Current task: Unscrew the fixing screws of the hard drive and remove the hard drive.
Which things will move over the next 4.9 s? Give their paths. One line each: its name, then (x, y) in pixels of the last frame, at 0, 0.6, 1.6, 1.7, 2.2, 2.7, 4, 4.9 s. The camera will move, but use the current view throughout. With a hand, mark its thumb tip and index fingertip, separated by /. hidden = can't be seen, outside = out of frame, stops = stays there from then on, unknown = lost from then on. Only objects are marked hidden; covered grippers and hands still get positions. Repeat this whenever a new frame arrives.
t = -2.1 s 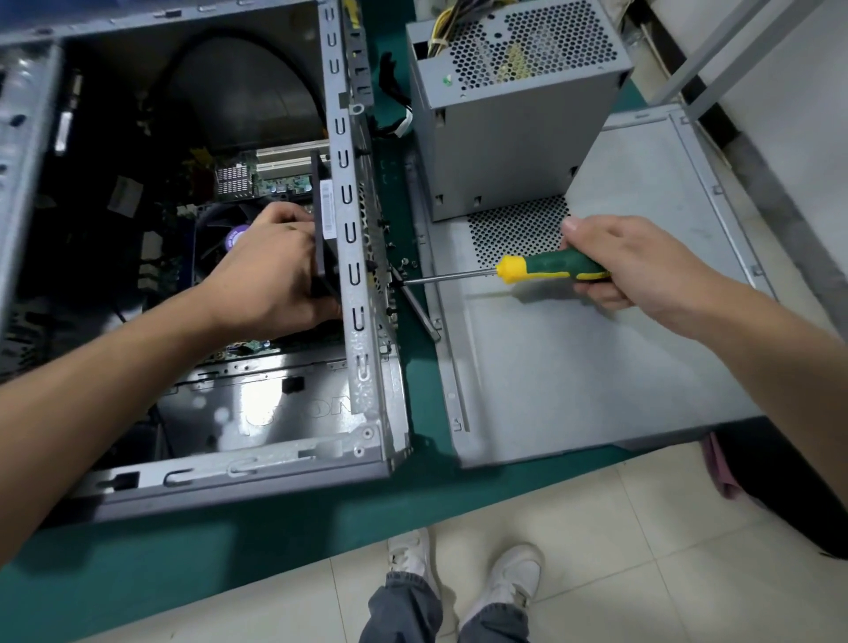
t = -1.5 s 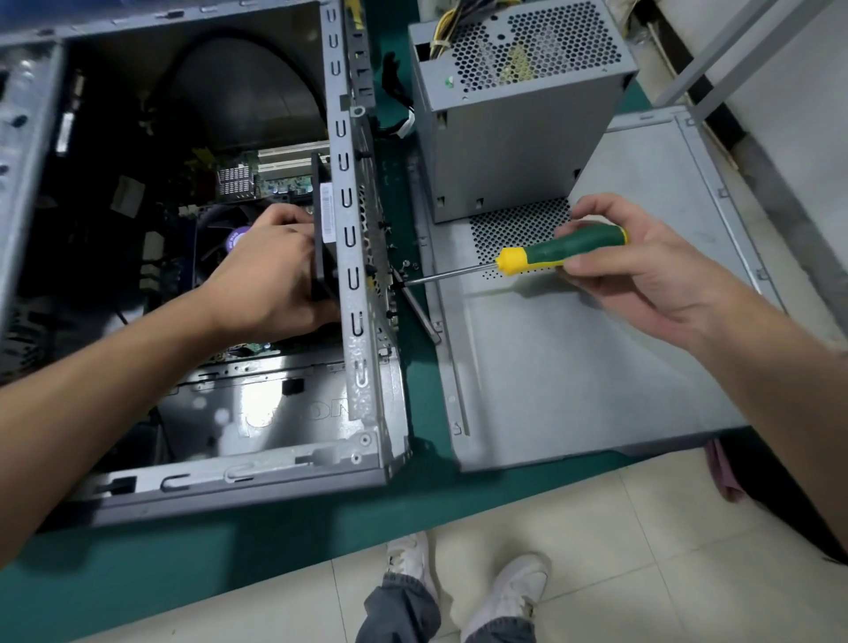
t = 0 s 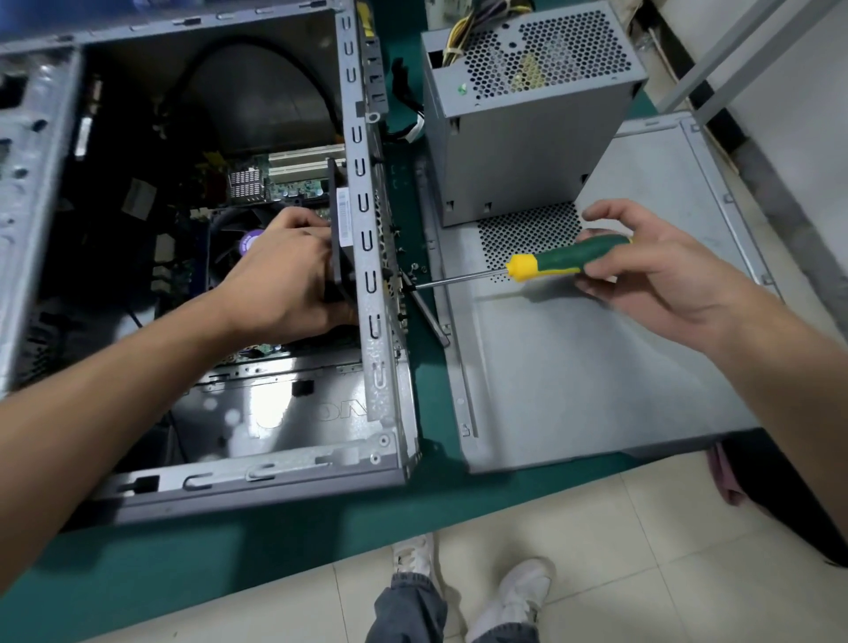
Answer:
green and yellow screwdriver: (525, 266) (525, 272) (526, 271) (525, 273) (524, 271) (526, 269) (526, 272) (541, 275)
right hand: (576, 252)/(579, 223) (574, 223)/(575, 259) (580, 259)/(594, 227) (573, 245)/(576, 255) (580, 237)/(570, 249) (582, 252)/(580, 231) (580, 225)/(576, 247) (594, 258)/(579, 256)

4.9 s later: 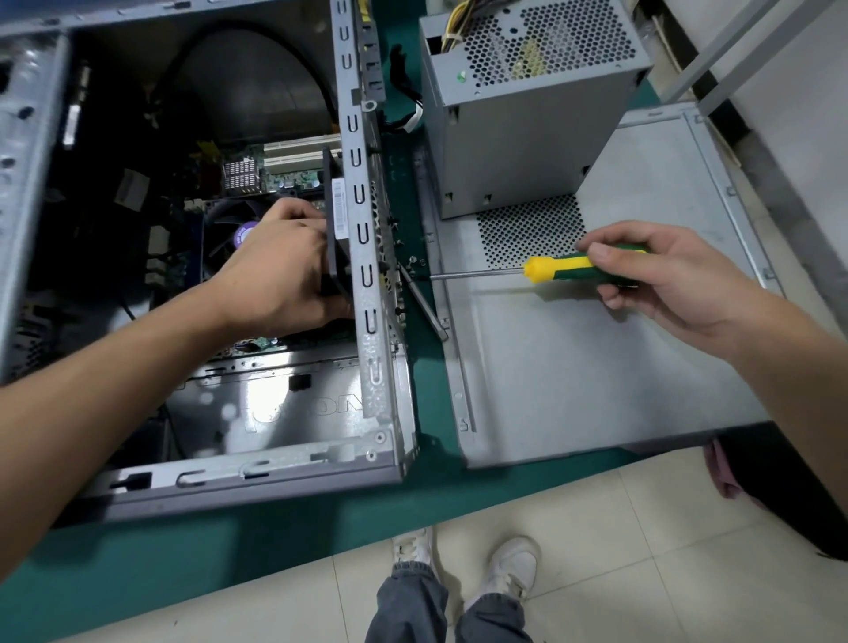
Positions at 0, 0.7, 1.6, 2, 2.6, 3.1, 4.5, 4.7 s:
green and yellow screwdriver: (541, 269) (495, 282) (443, 274) (426, 255) (485, 260) (532, 309) (530, 319) (530, 316)
left hand: (367, 296)/(360, 295) (370, 300)/(365, 290) (367, 299)/(364, 291) (369, 302)/(367, 292) (365, 306)/(351, 296) (380, 311)/(365, 290) (373, 306)/(355, 295) (373, 305)/(355, 291)
right hand: (595, 252)/(580, 250) (549, 284)/(515, 307) (411, 292)/(419, 313) (405, 276)/(416, 301) (483, 299)/(479, 286) (556, 303)/(538, 295) (550, 314)/(533, 309) (555, 320)/(535, 296)

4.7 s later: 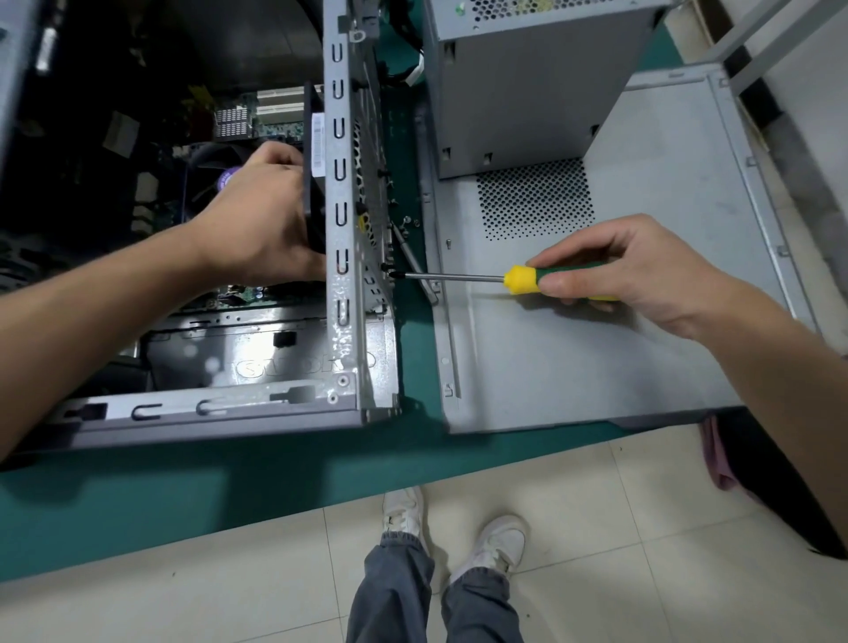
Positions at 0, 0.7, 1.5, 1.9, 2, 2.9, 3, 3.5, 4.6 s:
green and yellow screwdriver: (522, 280) (523, 271) (523, 264) (523, 262) stops
right hand: (547, 283)/(530, 260) (576, 220)/(583, 266) (581, 218)/(572, 243) (578, 226)/(575, 235) (582, 243)/(589, 204) (576, 217)/(564, 236) (581, 223)/(566, 224) (580, 238)/(573, 208) (585, 238)/(580, 214)

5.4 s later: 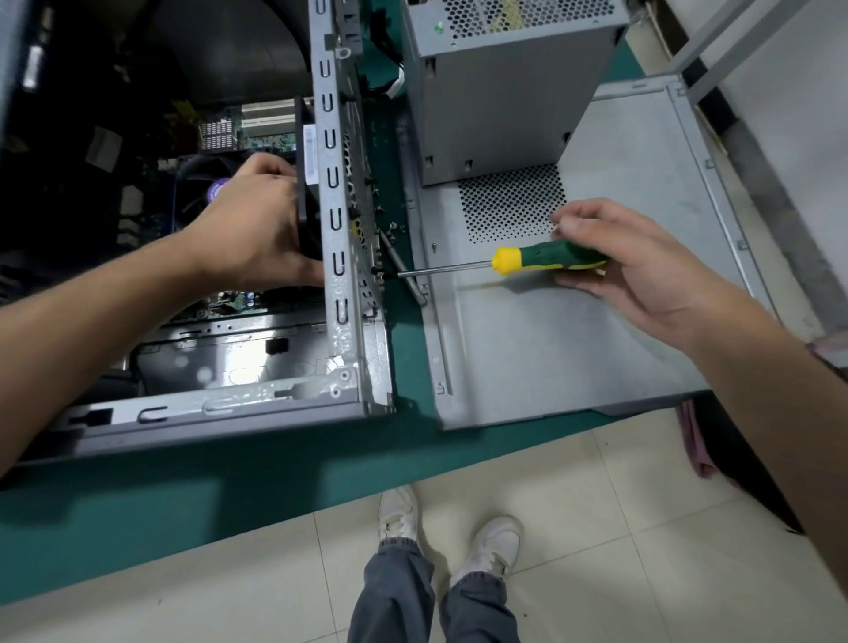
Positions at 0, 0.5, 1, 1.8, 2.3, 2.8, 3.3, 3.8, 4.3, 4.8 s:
green and yellow screwdriver: (507, 260) (509, 252) (511, 256) (516, 235) (454, 241) (409, 244) (471, 221) (464, 190) (313, 3) (316, 24)
black case fan with white label: (307, 176) (306, 176) (308, 177) (306, 178) (309, 178) (309, 177) (311, 177) (328, 190) (352, 232) (343, 225)
left hand: (347, 271)/(337, 248) (349, 269)/(333, 248) (348, 266)/(336, 245) (348, 266)/(334, 253) (351, 269)/(341, 246) (349, 269)/(337, 252) (349, 267)/(337, 249) (346, 273)/(316, 254) (346, 279)/(309, 261) (313, 264)/(272, 254)
right hand: (564, 229)/(554, 222) (569, 212)/(553, 217) (568, 253)/(570, 217) (581, 245)/(569, 248) (463, 307)/(447, 284) (386, 272)/(395, 291) (447, 239)/(460, 264) (432, 199)/(447, 231) (290, 25)/(341, 22) (303, 36)/(337, 42)

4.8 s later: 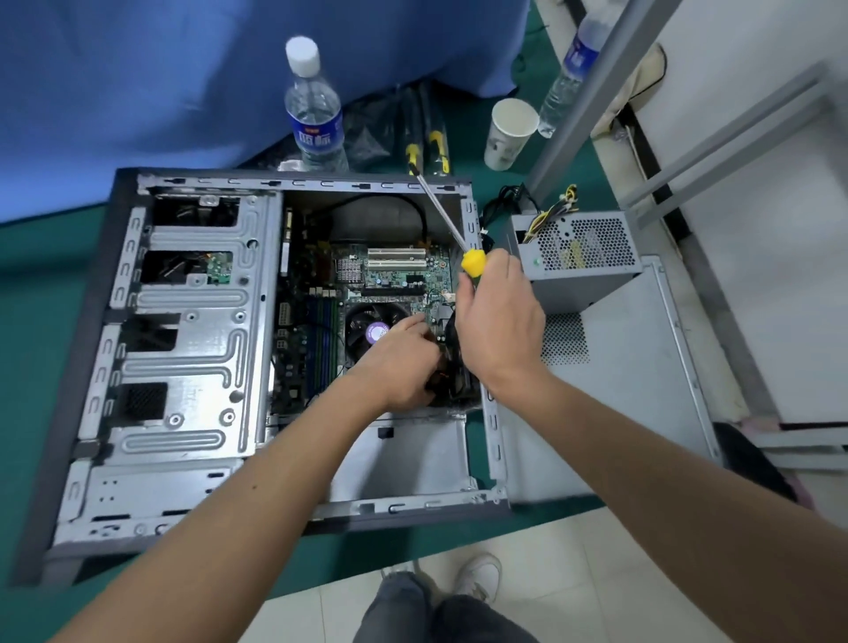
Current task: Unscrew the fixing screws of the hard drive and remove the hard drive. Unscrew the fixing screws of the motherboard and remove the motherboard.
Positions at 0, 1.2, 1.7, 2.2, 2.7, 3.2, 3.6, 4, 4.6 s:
green and yellow screwdriver: (473, 262) (471, 256) (558, 206) (638, 207) (587, 189) (423, 248) (342, 250) (232, 246) (215, 253)
short black cable with plug and white tag: hidden (431, 267) (489, 248) (563, 235) (544, 222) (566, 223) stops
left hand: (431, 386)/(411, 381) (417, 291)/(439, 270) (389, 295)/(370, 189) (300, 333)/(259, 224) (303, 328)/(263, 228) (272, 272)/(250, 217) (257, 252)/(254, 215) (255, 255)/(270, 290) (222, 263)/(198, 276)
right hand: (465, 270)/(482, 271) (426, 263)/(435, 260) (523, 236)/(531, 230) (602, 220)/(606, 233) (550, 215)/(551, 216) (417, 265)/(429, 254) (336, 273)/(332, 280) (260, 298)/(219, 262) (436, 300)/(439, 247)

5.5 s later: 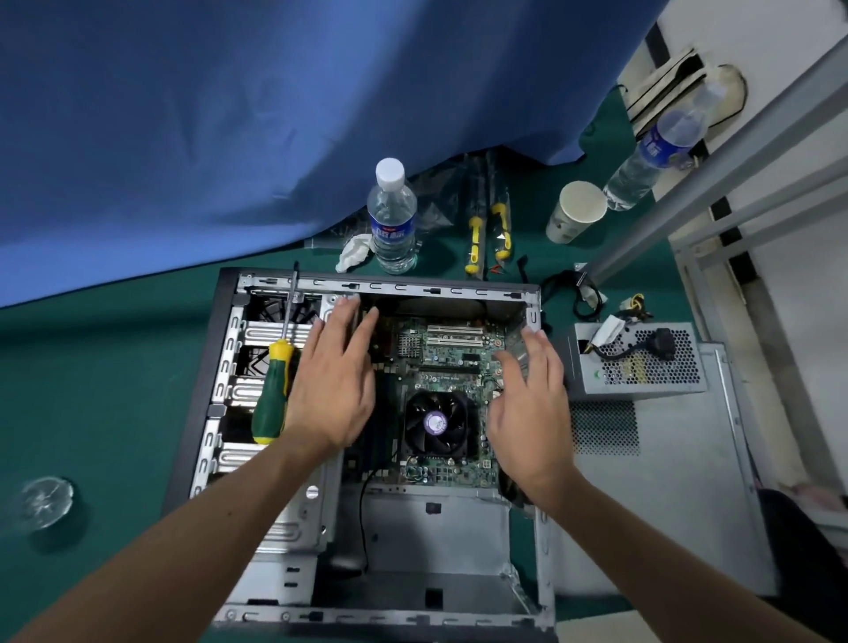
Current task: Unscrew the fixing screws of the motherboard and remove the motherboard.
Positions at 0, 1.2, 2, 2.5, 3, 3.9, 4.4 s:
left hand: (363, 362)/(367, 308) (365, 365)/(368, 326) (367, 365)/(368, 330) (366, 365)/(368, 331) (365, 365)/(367, 330) (369, 372)/(369, 339) (371, 372)/(371, 342)
right hand: (504, 395)/(504, 354) (479, 374)/(480, 366) (484, 374)/(475, 365) (485, 369)/(473, 371) (486, 362)/(481, 369) (484, 379)/(472, 387) (463, 361)/(469, 370)

